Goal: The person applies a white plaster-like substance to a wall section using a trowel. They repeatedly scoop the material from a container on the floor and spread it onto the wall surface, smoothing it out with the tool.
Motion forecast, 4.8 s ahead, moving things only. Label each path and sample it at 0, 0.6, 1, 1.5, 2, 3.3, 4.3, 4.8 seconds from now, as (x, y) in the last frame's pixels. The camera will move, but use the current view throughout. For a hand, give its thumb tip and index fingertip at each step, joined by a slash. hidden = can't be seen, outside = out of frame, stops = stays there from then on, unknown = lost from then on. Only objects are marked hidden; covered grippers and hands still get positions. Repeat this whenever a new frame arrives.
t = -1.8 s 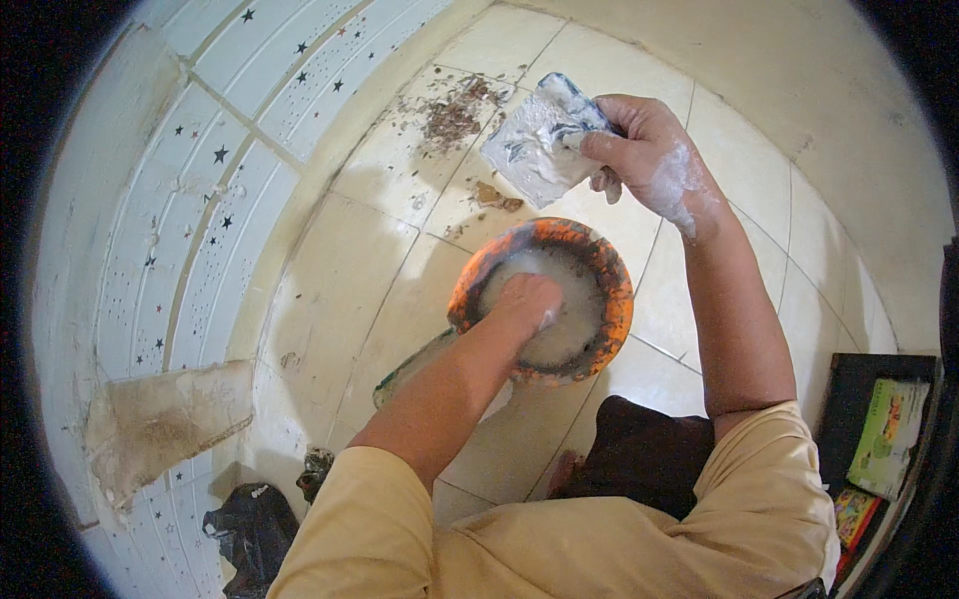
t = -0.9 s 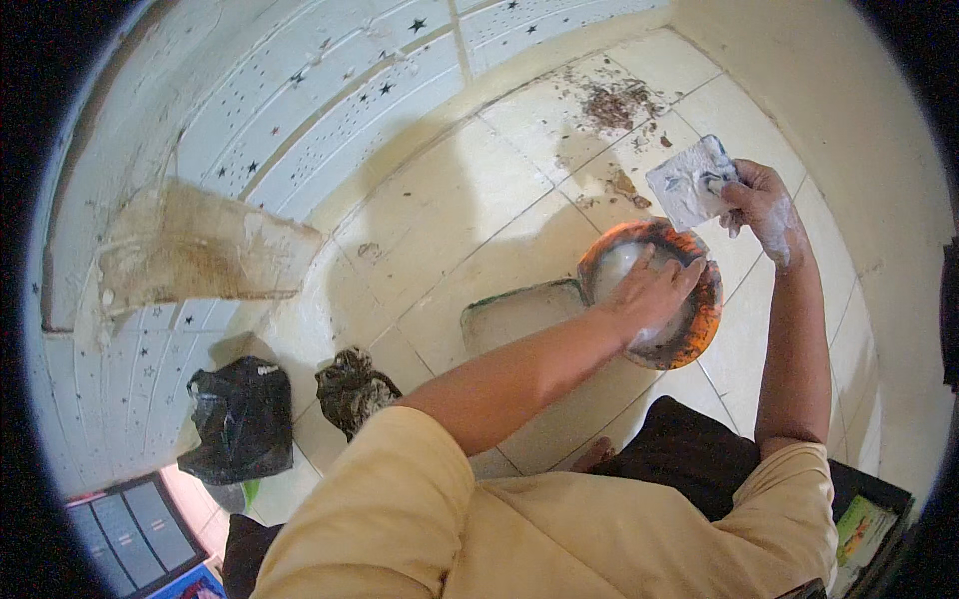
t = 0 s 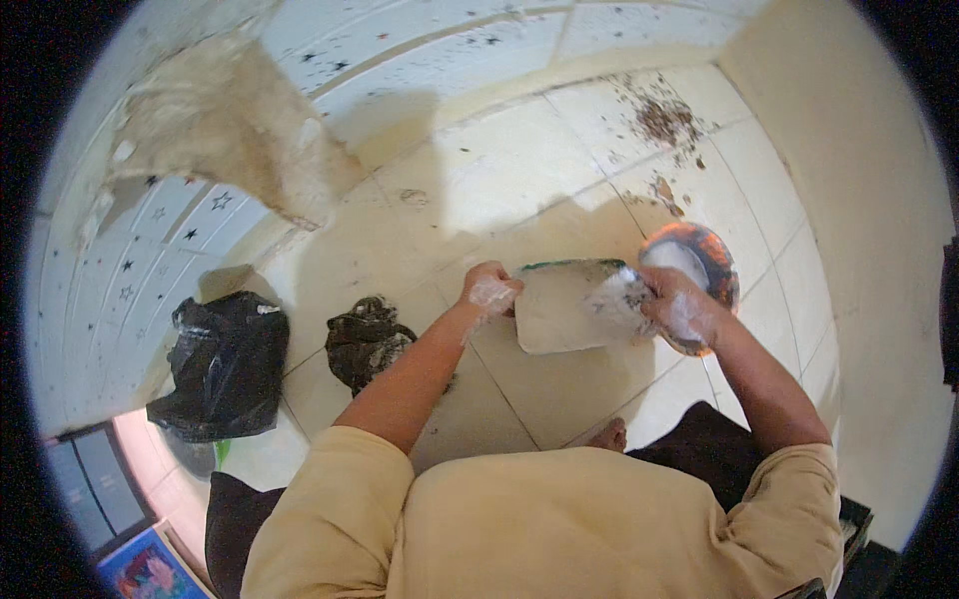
plaster-covered flat trowel: (619, 302) (548, 172) (492, 158) (443, 184) (431, 186) (465, 161) (528, 161) (417, 239)
left hand: (517, 286)/(505, 288) (390, 261)/(372, 253) (367, 298)/(325, 266) (371, 297)/(338, 261) (367, 293)/(334, 260) (358, 294)/(326, 266) (374, 297)/(345, 259) (378, 277)/(365, 259)
right hand: (655, 309)/(640, 280) (564, 172)/(554, 163) (502, 155)/(498, 155) (456, 184)/(448, 178) (451, 183)/(448, 179) (469, 156)/(463, 152) (536, 164)/(531, 160) (439, 231)/(444, 219)

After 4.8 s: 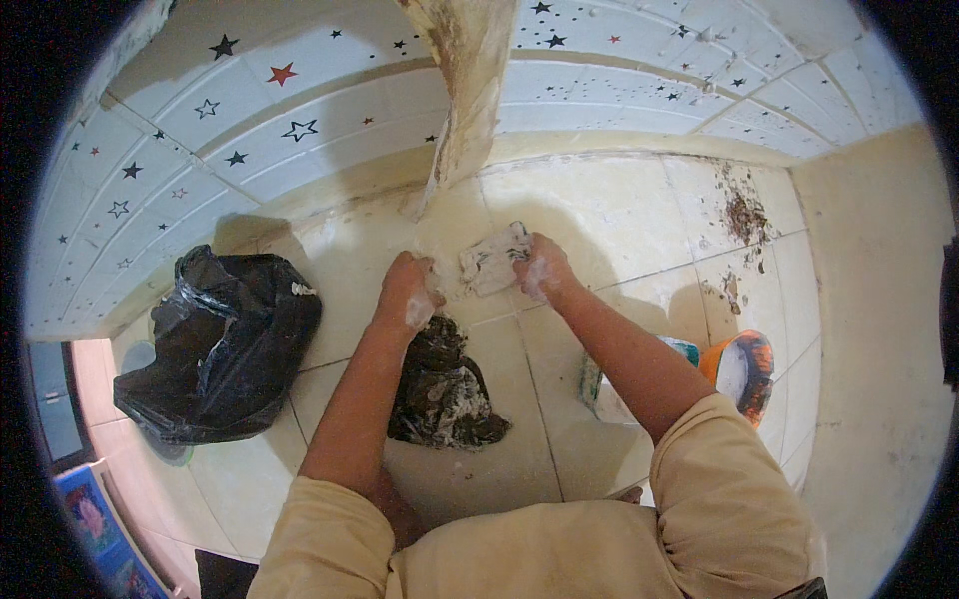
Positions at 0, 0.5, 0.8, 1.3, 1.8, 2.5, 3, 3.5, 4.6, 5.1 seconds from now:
plaster-covered flat trowel: (496, 259) (533, 249) (484, 266) (467, 275) (648, 267) (484, 286) (494, 266) (664, 205) hidden hidden
left hand: (447, 290)/(433, 263) (449, 301)/(434, 263) (448, 303)/(434, 264) (429, 276)/(437, 253) (396, 309)/(390, 267) (417, 298)/(412, 289) (472, 254)/(482, 218) (383, 107)/outside unknown
right hand: (525, 259)/(531, 247) (554, 251)/(556, 242) (507, 269)/(514, 257) (474, 290)/(471, 281) (656, 262)/(649, 256) (501, 289)/(512, 287) (500, 279)/(485, 267) (688, 247)/(656, 188) outside unknown

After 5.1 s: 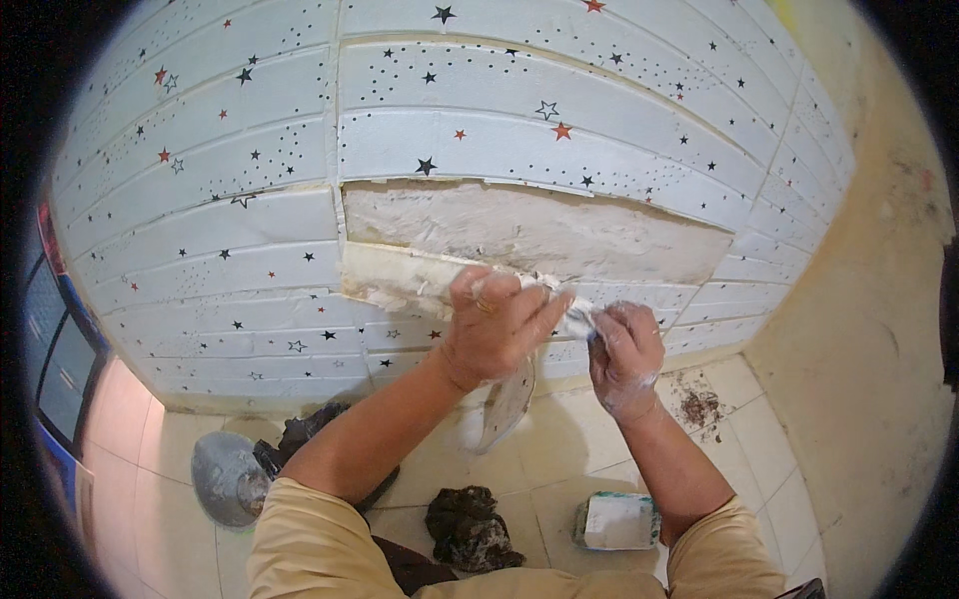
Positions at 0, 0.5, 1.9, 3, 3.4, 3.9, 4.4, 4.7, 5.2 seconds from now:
plaster-covered flat trowel: (562, 307) (570, 239) (563, 232) (449, 239) (569, 243) (545, 251) (509, 243) (616, 269) (527, 250)
curled stained wallpaper strip: (437, 285) (488, 297) (495, 303) (484, 308) (493, 302) (487, 299) (480, 296) (475, 293) (476, 302)
left hand: (536, 328)/(550, 297) (459, 319)/(480, 273) (462, 314)/(473, 301) (470, 320)/(475, 309) (465, 319)/(472, 308) (465, 307)/(472, 295) (462, 306)/(472, 292) (455, 300)/(465, 282) (457, 326)/(468, 304)
right hand: (596, 331)/(598, 313) (586, 250)/(586, 236) (589, 237)/(589, 215) (487, 252)/(493, 234) (589, 255)/(591, 237) (563, 269)/(575, 255) (551, 257)/(558, 234) (633, 282)/(640, 268) (570, 266)/(565, 243)

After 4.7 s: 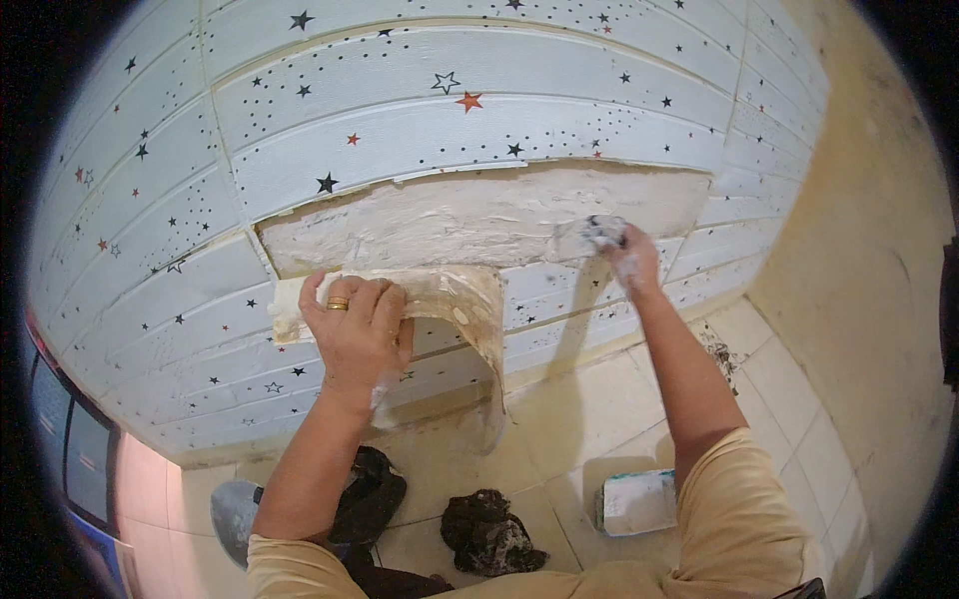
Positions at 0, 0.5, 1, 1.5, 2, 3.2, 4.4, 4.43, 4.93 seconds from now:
plaster-covered flat trowel: (587, 237) (479, 238) (539, 225) (632, 215) (617, 207) (697, 247) (777, 323) (775, 330) (740, 403)
wide star-patterned wallpaper flap with brown backing: (472, 132) (472, 132) (472, 132) (472, 132) (472, 132) (493, 124) (493, 67) stops
left hand: (397, 316)/(400, 297) (405, 344)/(409, 319) (418, 349)/(418, 333) (430, 353)/(419, 331) (454, 352)/(418, 301) (480, 221)/(496, 177) (462, 48)/(477, 29) (457, 51)/(474, 34) (361, 104)/(392, 53)
right hand: (608, 247)/(614, 231) (531, 246)/(520, 222) (560, 247)/(563, 216) (626, 233)/(629, 214) (624, 217)/(631, 216) (705, 257)/(708, 258) (794, 332)/(794, 313) (793, 335)/(794, 311) (747, 416)/(745, 408)

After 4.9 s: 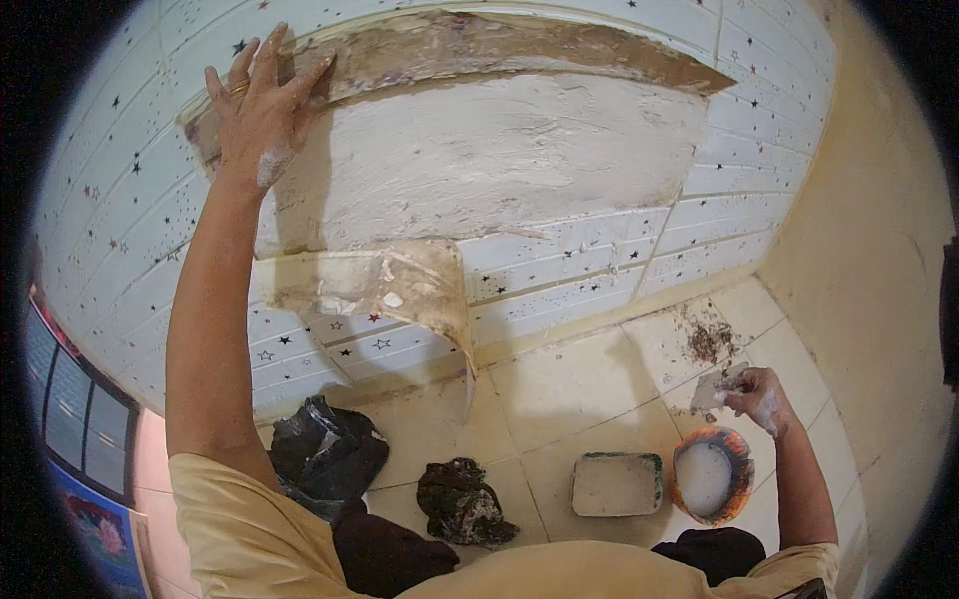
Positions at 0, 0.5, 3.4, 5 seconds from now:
plaster-covered flat trowel: (721, 388) (721, 388) hidden (623, 452)
wide star-patterned wallpaper flap with brown backing: (457, 45) (426, 47) hidden (337, 57)
left hand: (303, 105)/(321, 57) (276, 109)/(299, 61) unknown
right hand: (727, 402)/(727, 393) (737, 399)/(741, 387) (605, 494)/(599, 486) (644, 436)/(625, 436)

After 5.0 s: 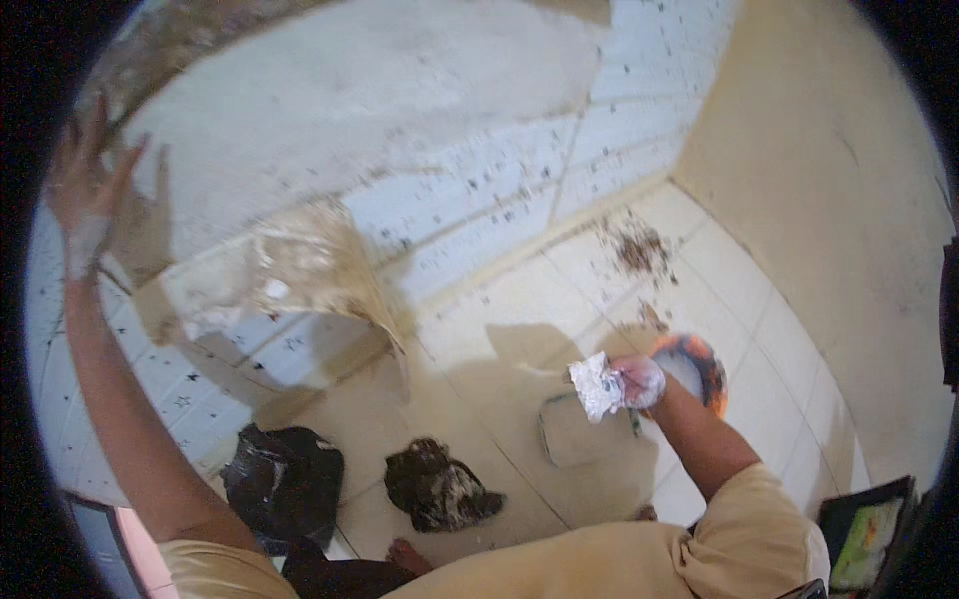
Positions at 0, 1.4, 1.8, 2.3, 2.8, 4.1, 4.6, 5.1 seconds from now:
plaster-covered flat trowel: (596, 385) (319, 85) (517, 137) (483, 29) (371, 64) (608, 55) (411, 104) (440, 96)
wide star-patterned wallpaper flap with brown backing: (202, 27) hidden (250, 3) (233, 15) (238, 15) outside (260, 1) hidden
right hand: (614, 363)/(593, 367) (329, 100)/(347, 65) (527, 117)/(526, 107) (509, 8)/(508, 7) (370, 81)/(402, 37) (600, 66)/(612, 64) (430, 122)/(438, 103) (452, 119)/(452, 116)

